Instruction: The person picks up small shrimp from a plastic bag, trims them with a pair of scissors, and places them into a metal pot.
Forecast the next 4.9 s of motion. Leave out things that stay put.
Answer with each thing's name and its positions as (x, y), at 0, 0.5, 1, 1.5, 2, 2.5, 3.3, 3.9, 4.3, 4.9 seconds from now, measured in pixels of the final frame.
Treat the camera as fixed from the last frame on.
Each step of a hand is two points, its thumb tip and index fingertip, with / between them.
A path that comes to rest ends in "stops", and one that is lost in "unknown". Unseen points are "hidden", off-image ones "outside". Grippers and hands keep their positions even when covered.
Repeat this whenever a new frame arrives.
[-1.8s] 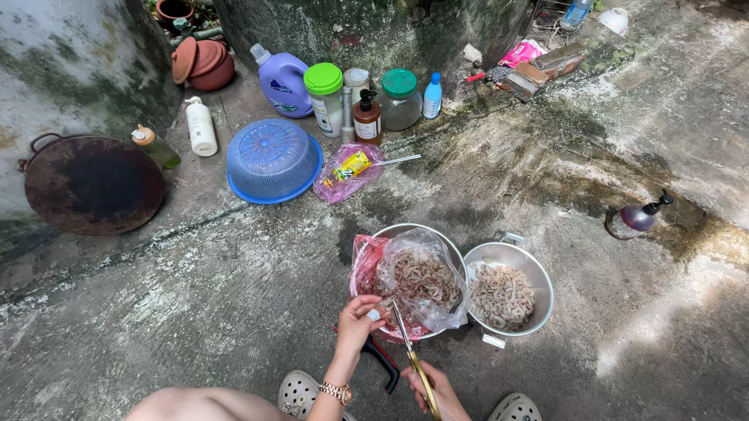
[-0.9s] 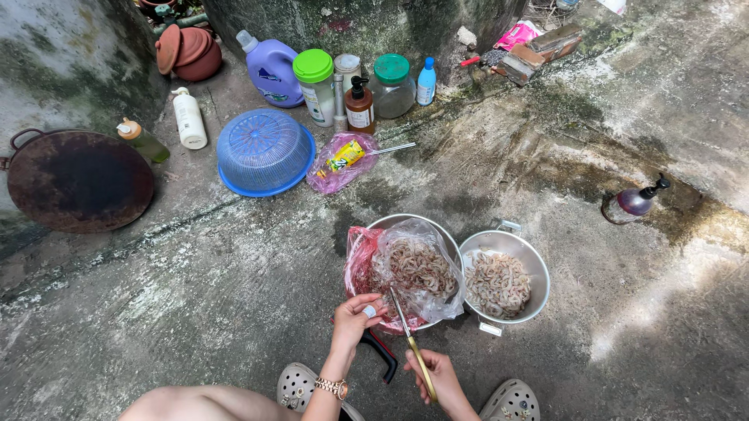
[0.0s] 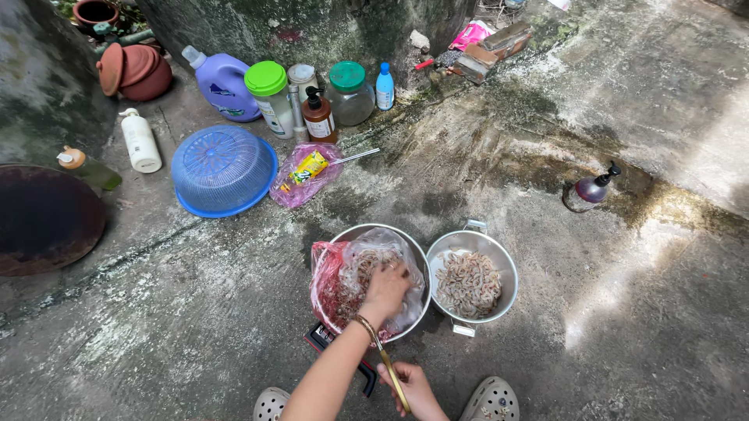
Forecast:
small shrimp: hidden hidden hidden (337, 300) (347, 317) (348, 319) (347, 320) hidden hidden hidden
left hand: (396, 302)/(408, 285) (361, 285)/(373, 273) (384, 268)/(388, 268) (327, 304)/(329, 293) (339, 322)/(342, 310) (342, 323)/(341, 315) (339, 322)/(342, 314) (399, 282)/(405, 264) (381, 273)/(387, 272) (354, 288)/(353, 282)

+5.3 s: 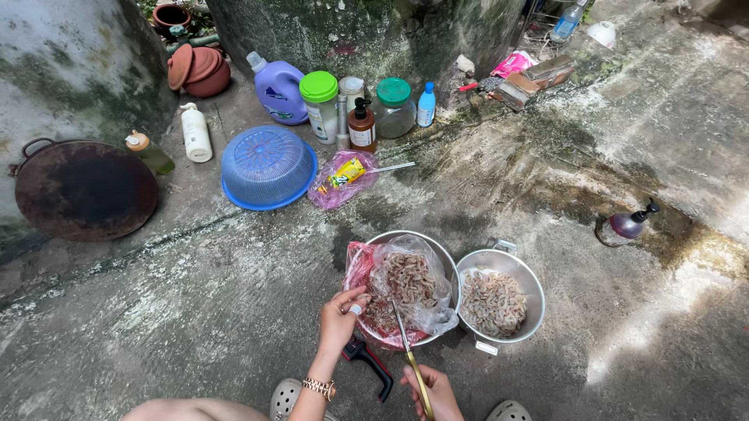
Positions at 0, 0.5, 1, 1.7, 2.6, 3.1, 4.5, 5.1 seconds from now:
gold-handled scissors: (411, 357) (401, 364) (406, 359) (410, 368) (410, 363) (408, 363) (412, 372) (409, 363)
small shrimp: (366, 296) (373, 311) (377, 309) hidden hidden hidden hidden hidden
small shrimp: hidden hidden hidden hidden (372, 298) (384, 316) hidden hidden
left hand: (364, 302)/(365, 290) (367, 313)/(369, 305) (369, 312)/(371, 305) (412, 296)/(423, 285) (359, 297)/(361, 293) (377, 316)/(381, 311) (420, 284)/(420, 286) (405, 288)/(405, 284)
right hand: (408, 369)/(405, 384) (394, 382)/(398, 384) (403, 369)/(406, 388) stops

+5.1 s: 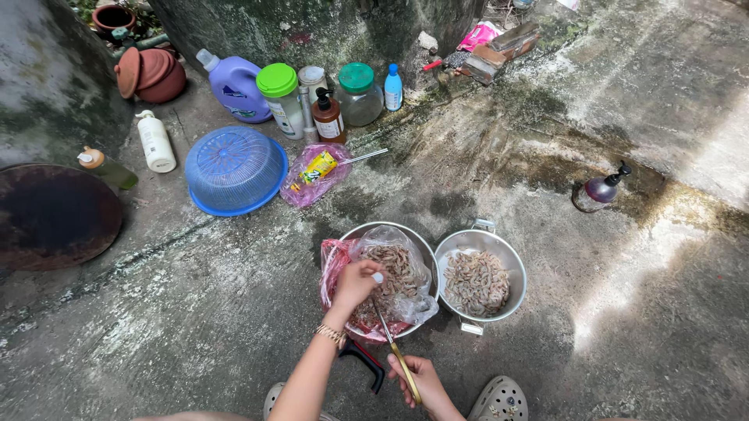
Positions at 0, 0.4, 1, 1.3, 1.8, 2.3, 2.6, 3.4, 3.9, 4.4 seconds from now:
small shrimp: (385, 274) (356, 300) (365, 310) (365, 313) (389, 302) hidden hidden hidden hidden hidden
small shrimp: hidden hidden hidden hidden hidden hidden hidden (357, 296) (363, 315) hidden
left hand: (383, 277)/(382, 273) (342, 300)/(346, 296) (356, 317)/(358, 307) (355, 316)/(359, 310) (385, 300)/(388, 293) (388, 284)/(399, 275) (403, 277)/(404, 277) (354, 301)/(357, 292) (356, 319)/(360, 311) (419, 272)/(424, 264)

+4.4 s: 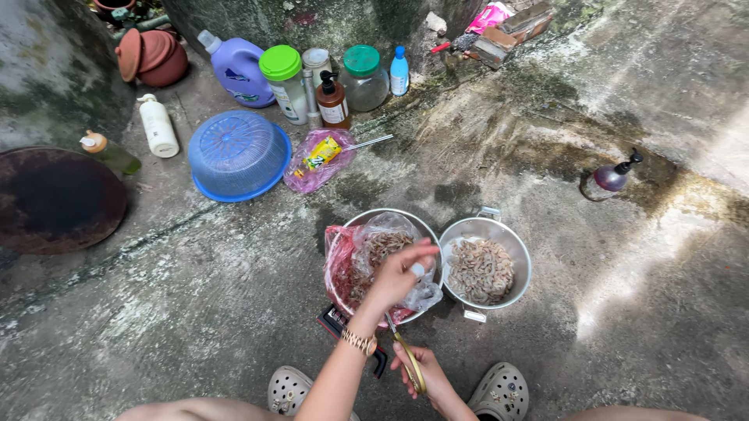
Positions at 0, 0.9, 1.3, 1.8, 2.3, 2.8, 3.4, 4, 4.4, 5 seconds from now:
gold-handled scissors: (403, 347) (405, 337) (400, 339) (400, 338) (407, 346) (405, 340) (418, 330) (420, 327) (427, 323) (395, 340)
small shrimp: hidden (392, 253) (365, 284) (372, 300) hidden hidden hidden hidden hidden hidden
small shrimp: hidden hidden hidden hidden hidden hidden hidden hidden (398, 251) (360, 290)
left hand: (426, 261)/(431, 252) (390, 261)/(393, 249) (358, 287)/(360, 280) (366, 304)/(367, 295) (427, 273)/(422, 243) (365, 276)/(359, 254) (379, 259)/(387, 244) (401, 230)/(404, 226) (396, 250)/(398, 245) (350, 288)/(348, 281)
right hand: (397, 344)/(396, 369) (404, 343)/(401, 365) (399, 347)/(394, 361) (398, 346)/(398, 369) (401, 342)/(400, 366) (403, 344)/(403, 366) (411, 340)/(412, 358) (412, 337)/(414, 354) (419, 334)/(419, 352) (394, 351)/(391, 363)

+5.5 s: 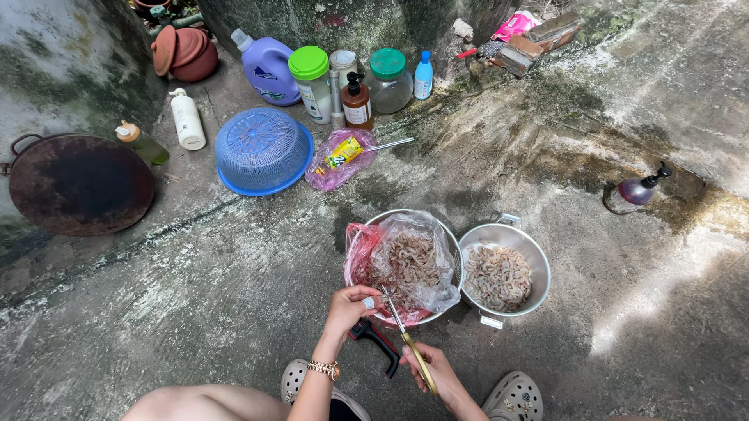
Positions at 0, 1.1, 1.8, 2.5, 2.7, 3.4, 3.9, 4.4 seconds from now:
gold-handled scissors: (407, 339) (407, 341) (415, 333) (407, 292) (410, 289) (405, 283) (408, 297) (449, 319)
small shrimp: hidden hidden (378, 272) (389, 312) (387, 310) (362, 291) (361, 289) (395, 289)
left hand: (375, 298)/(379, 293) (397, 256)/(409, 245) (378, 275)/(376, 262) (385, 317)/(384, 303) (384, 316)/(382, 302) (356, 296)/(359, 288) (357, 294)/(358, 285) (394, 290)/(394, 283)
right hand: (406, 346)/(404, 365) (406, 347)/(406, 369) (415, 340)/(406, 354) (394, 317)/(399, 306) (396, 311)/(402, 298) (396, 306)/(400, 294) (409, 321)/(410, 307) (443, 340)/(448, 322)

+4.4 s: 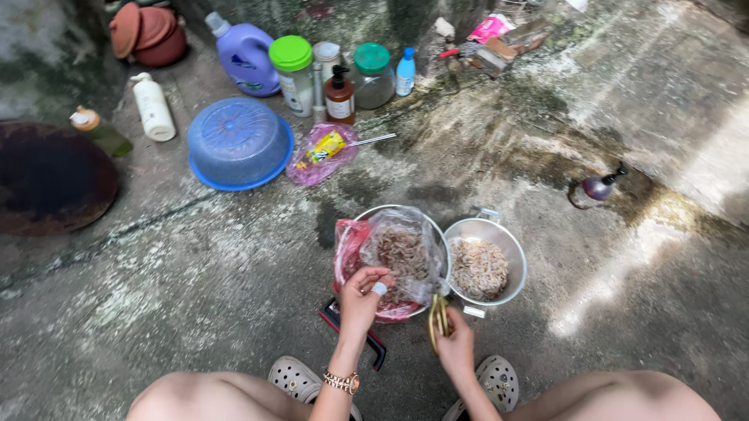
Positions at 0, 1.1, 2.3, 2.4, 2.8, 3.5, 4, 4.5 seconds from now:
gold-handled scissors: (438, 306) (440, 311) (391, 260) (384, 259) (443, 243) (455, 258) (429, 278) (417, 302)
left hand: (389, 279)/(388, 272) (393, 265)/(406, 237) (356, 287)/(361, 278) (357, 290)/(362, 283) (355, 287)/(361, 285) (399, 271)/(393, 256) (358, 274)/(365, 234) (379, 243)/(379, 218)
right hand: (433, 327)/(437, 309) (435, 320)/(433, 330) (399, 283)/(405, 268) (395, 280)/(401, 269) (433, 248)/(441, 251) (436, 269)/(440, 268) (415, 291)/(421, 285) (409, 318)/(408, 314)

